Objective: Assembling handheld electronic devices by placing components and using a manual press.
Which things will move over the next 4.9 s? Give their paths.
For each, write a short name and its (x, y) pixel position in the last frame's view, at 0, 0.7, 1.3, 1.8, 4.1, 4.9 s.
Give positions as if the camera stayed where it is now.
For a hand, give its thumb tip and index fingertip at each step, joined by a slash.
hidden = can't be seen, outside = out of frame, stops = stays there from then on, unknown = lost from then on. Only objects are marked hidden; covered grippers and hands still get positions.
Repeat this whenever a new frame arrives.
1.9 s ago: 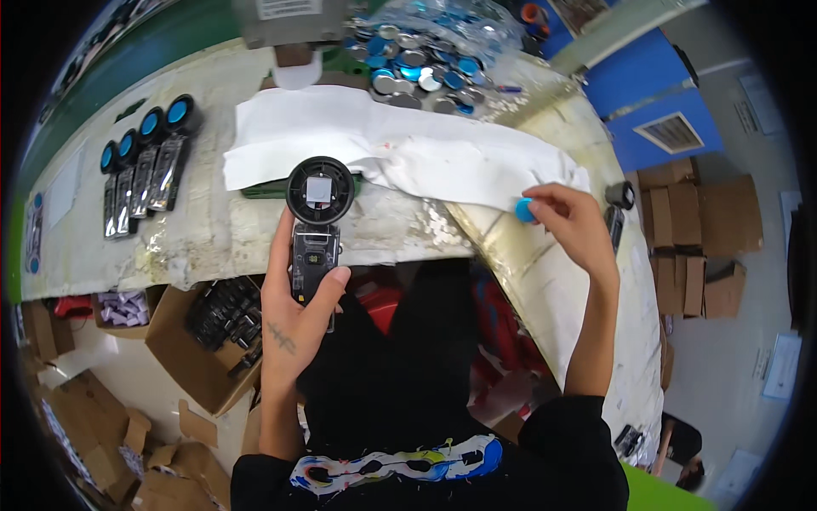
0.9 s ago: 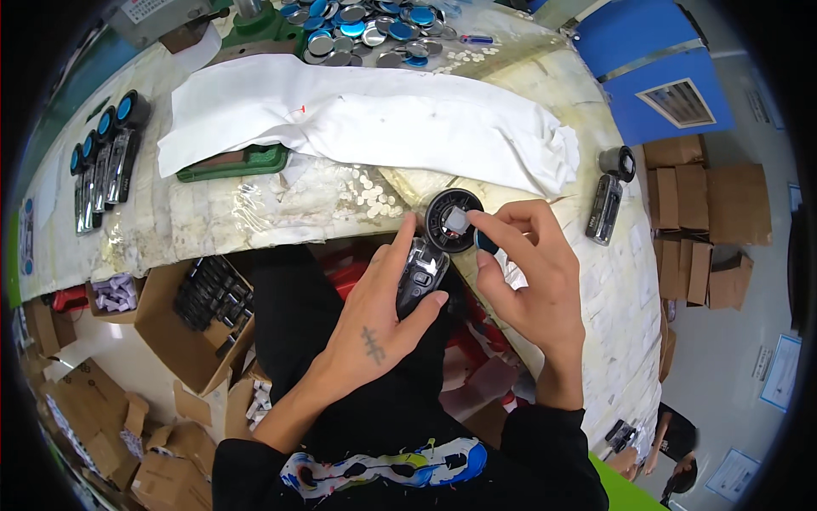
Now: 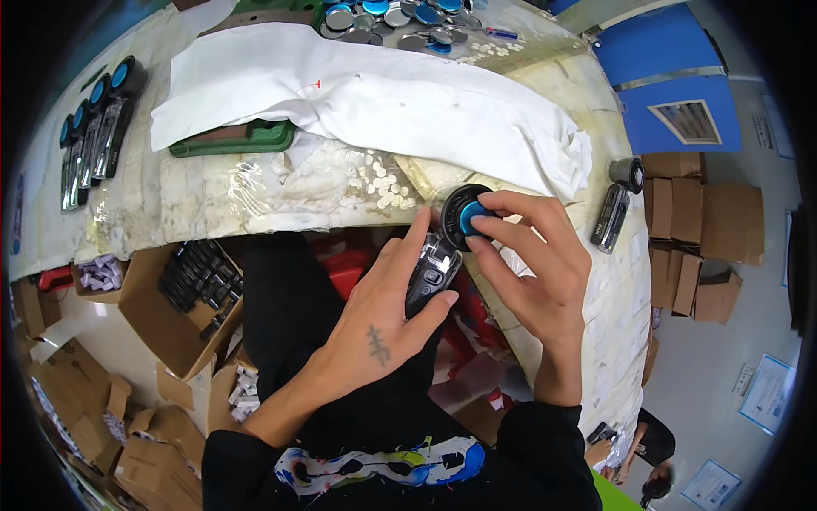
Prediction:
black handheld fan: (443, 252) (435, 245) (379, 293) (279, 272) (207, 77) (214, 76)
blue round cap: (474, 217) (458, 206) (402, 272) (265, 300) hidden hidden
left hand: (447, 299)/(424, 211) (439, 294)/(420, 214) (394, 343)/(360, 232) (342, 323)/(304, 250) (223, 116)/(210, 81) (227, 117)/(205, 83)
right hand: (484, 241)/(484, 213) (469, 254)/(470, 221) (371, 335)/(426, 183) (234, 316)/(237, 228) unknown

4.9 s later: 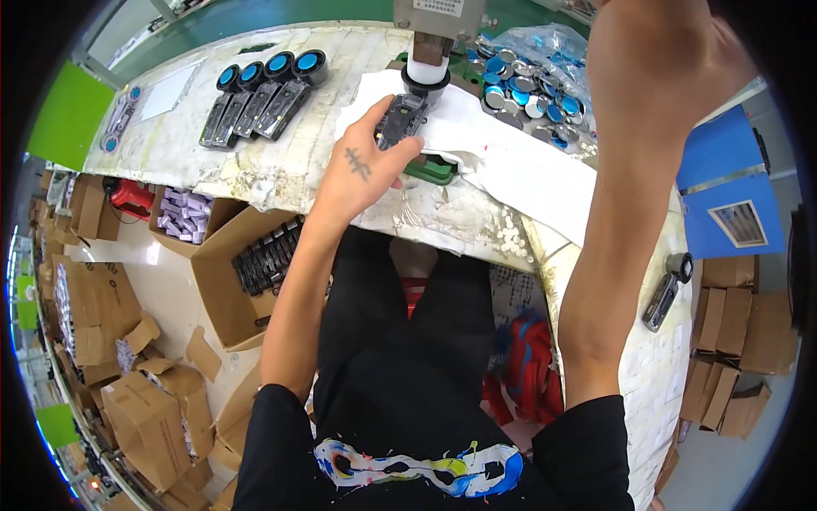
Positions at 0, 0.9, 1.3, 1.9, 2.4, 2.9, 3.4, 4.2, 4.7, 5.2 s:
black handheld fan: (410, 107) (387, 141) (383, 147) (327, 98) (317, 104) stops
black handheld fan: (666, 293) (666, 293) (666, 293) (666, 293) (666, 293) (559, 206) (427, 165) (428, 167) (434, 163) (424, 160)
blue round cap: hidden (413, 95) (406, 103) (336, 66) stops
blue round cap: hidden hidden hidden hidden hidden hidden (557, 119) (424, 97) (422, 99) (417, 103)
left hand: (420, 143)/(392, 107) (372, 159)/(375, 136) (373, 189)/(366, 150) (328, 135)/(304, 105) (312, 121)/(289, 93) (540, 250)/(531, 205) (418, 174)/(418, 150) (410, 164)/(412, 147) stops

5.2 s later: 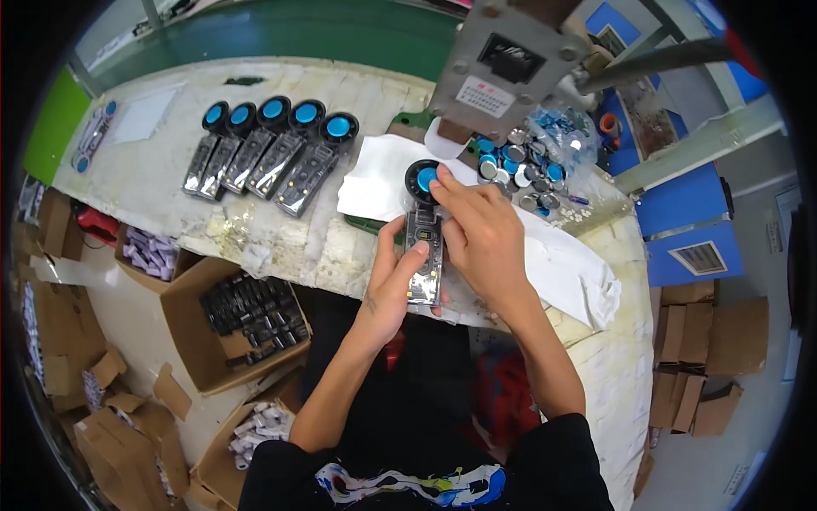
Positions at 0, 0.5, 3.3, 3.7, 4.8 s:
black handheld fan: (425, 233) (421, 329) (425, 199) (422, 201) (418, 203)
blue round cap: (428, 180) (419, 317) hidden hidden (429, 154)
manual press lever: (664, 59) hidden hidden (634, 135) (632, 92)
left hand: (420, 243)/(416, 220) (405, 338)/(411, 283) (421, 194)/(415, 167) (420, 193)/(407, 164) (429, 211)/(417, 177)
right hand: (453, 221)/(440, 188) (416, 337)/(448, 254) unknown

